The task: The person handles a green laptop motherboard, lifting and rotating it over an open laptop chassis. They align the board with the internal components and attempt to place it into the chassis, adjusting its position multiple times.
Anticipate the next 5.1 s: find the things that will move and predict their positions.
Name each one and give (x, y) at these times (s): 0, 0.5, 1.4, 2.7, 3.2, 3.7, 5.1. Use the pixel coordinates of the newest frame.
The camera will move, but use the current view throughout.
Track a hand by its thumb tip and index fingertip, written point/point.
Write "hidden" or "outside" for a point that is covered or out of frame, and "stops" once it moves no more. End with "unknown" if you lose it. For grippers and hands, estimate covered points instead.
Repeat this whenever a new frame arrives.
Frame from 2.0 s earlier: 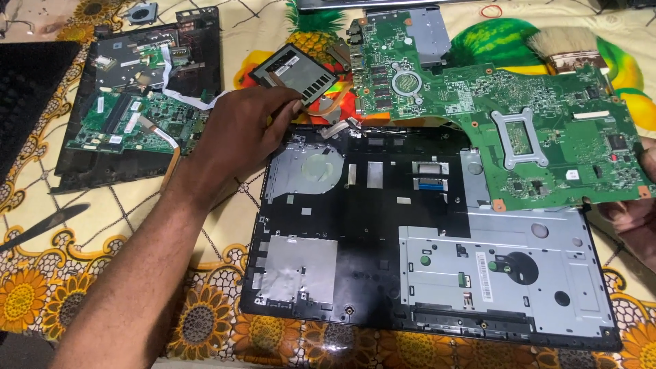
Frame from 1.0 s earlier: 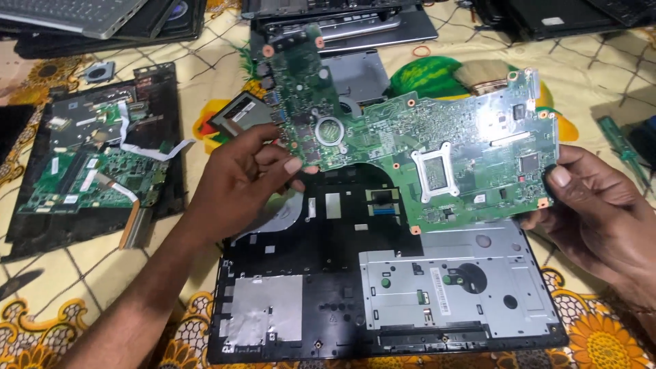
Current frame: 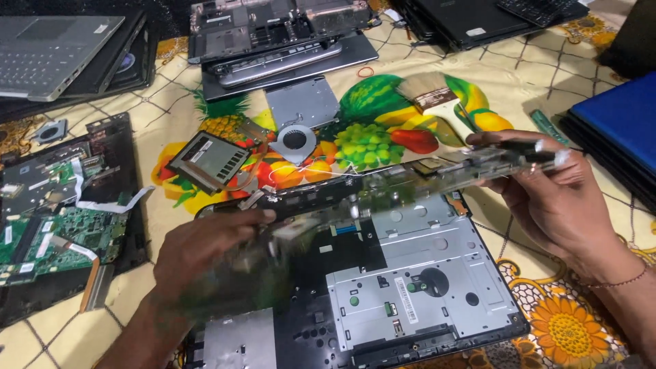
green laptop motherboard: (379, 197) (393, 216) (380, 247) (367, 254) (364, 256) (365, 256) (334, 246)
left hand: (261, 257)/(251, 240) (269, 259)/(278, 224) (260, 331)/(280, 294) (261, 317)/(272, 298) (260, 316)/(273, 297) (258, 312)/(274, 297) (252, 288)/(239, 265)
right hand: (501, 165)/(490, 144) (497, 166)/(485, 135) (467, 208)/(456, 156) (464, 210)/(442, 173) (464, 215)/(446, 168) (469, 210)/(445, 175) (449, 196)/(443, 188)

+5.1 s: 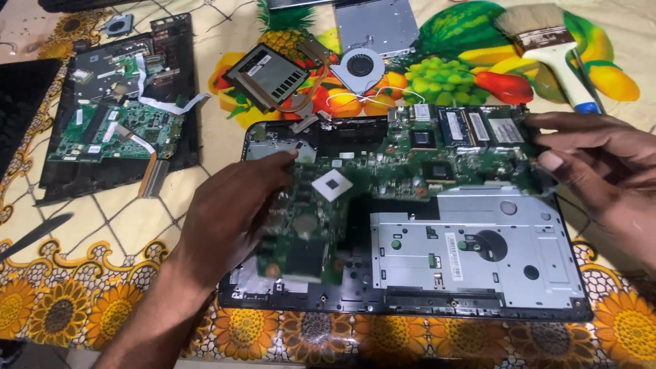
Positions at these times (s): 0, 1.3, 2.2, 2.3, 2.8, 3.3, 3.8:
green laptop motherboard: (410, 172) (409, 190) (411, 191) (413, 192) (411, 193) (399, 201) (396, 202)
left hand: (299, 208)/(291, 181) (283, 227)/(300, 205) (300, 233)/(307, 218) (304, 238)/(308, 217) (306, 241)/(308, 219) (265, 193)/(268, 176) (223, 169)/(232, 149)
right hand: (544, 154)/(539, 143) (519, 178)/(507, 155) (519, 183)/(507, 161) (521, 184)/(509, 162) (525, 180)/(514, 163) (520, 174)/(516, 164) (530, 167)/(535, 150)

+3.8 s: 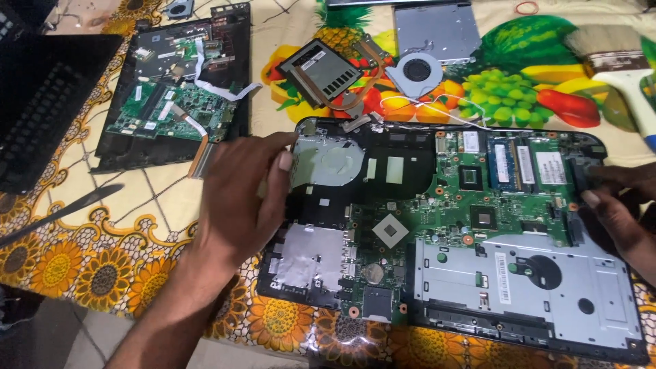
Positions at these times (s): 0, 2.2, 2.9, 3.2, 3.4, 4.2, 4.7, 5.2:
green laptop motherboard: (459, 215) (500, 170) (459, 116) (462, 125) (457, 127) (583, 64) (482, 100) (452, 182)
left hand: (286, 162)/(294, 142) (309, 260)/(367, 187) (279, 102)/(312, 140) (341, 152)/(326, 162) (335, 137)/(351, 112) outside (398, 173)/(419, 120) (363, 202)/(401, 169)
right hand: (582, 195)/(588, 177) outside (627, 98)/(632, 93) (628, 120)/(627, 118) (644, 132)/outside (612, 236)/(585, 244) outside (625, 123)/(593, 112)

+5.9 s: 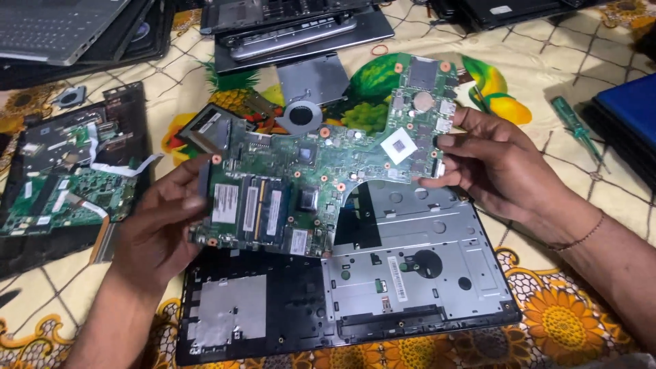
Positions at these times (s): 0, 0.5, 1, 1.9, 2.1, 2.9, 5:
green laptop motherboard: (320, 166) (309, 197) (308, 176) (302, 181) (304, 179) (299, 175) (334, 227)
left hand: (203, 209)/(228, 160) (194, 179)/(203, 154) (84, 158)/(168, 141) (131, 166)/(187, 140) (183, 186)/(189, 139) (174, 182)/(173, 137) (252, 233)/(264, 206)
right hand: (444, 148)/(449, 123) (436, 158)/(425, 165) (441, 143)/(434, 137) (429, 155)/(425, 159) (438, 147)/(434, 161) (441, 150)/(426, 152) unknown

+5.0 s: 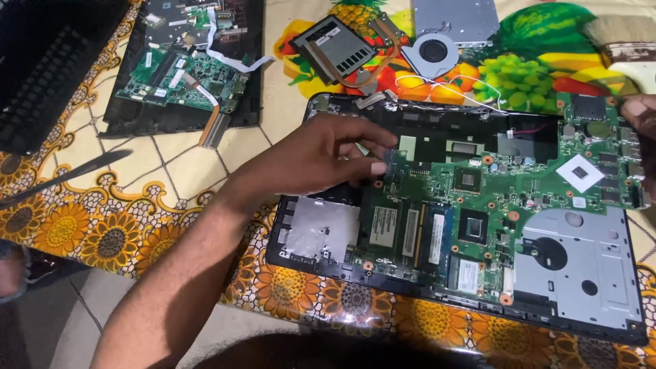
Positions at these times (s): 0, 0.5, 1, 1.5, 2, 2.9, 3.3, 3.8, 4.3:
green laptop motherboard: (484, 191) (478, 194) (481, 196) (478, 204) (480, 207) (489, 212) (489, 213) (482, 207) (475, 204)
left hand: (385, 169)/(397, 144) (381, 179)/(396, 157) (380, 184)/(397, 154) (387, 183)/(405, 167) (388, 182)/(407, 163) (395, 179)/(421, 163) (395, 180)/(418, 165) (387, 182)/(407, 163) (382, 186)/(399, 168)

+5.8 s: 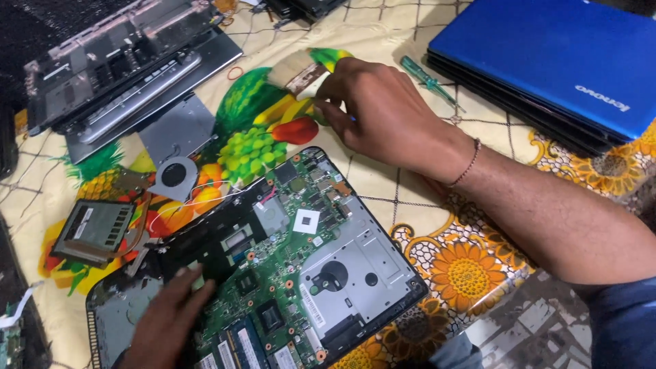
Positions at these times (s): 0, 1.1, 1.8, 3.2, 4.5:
green laptop motherboard: (266, 284) (266, 284) (257, 287) (247, 291) (287, 318)
left hand: (211, 282)/(203, 262) outside/(238, 289) outside/(223, 291) outside/(207, 296) outside/(255, 323)
right hand: (326, 107)/(316, 105) (320, 125)/(317, 115) (328, 134)/(320, 127) (327, 125)/(314, 116) (322, 142)/(312, 136)

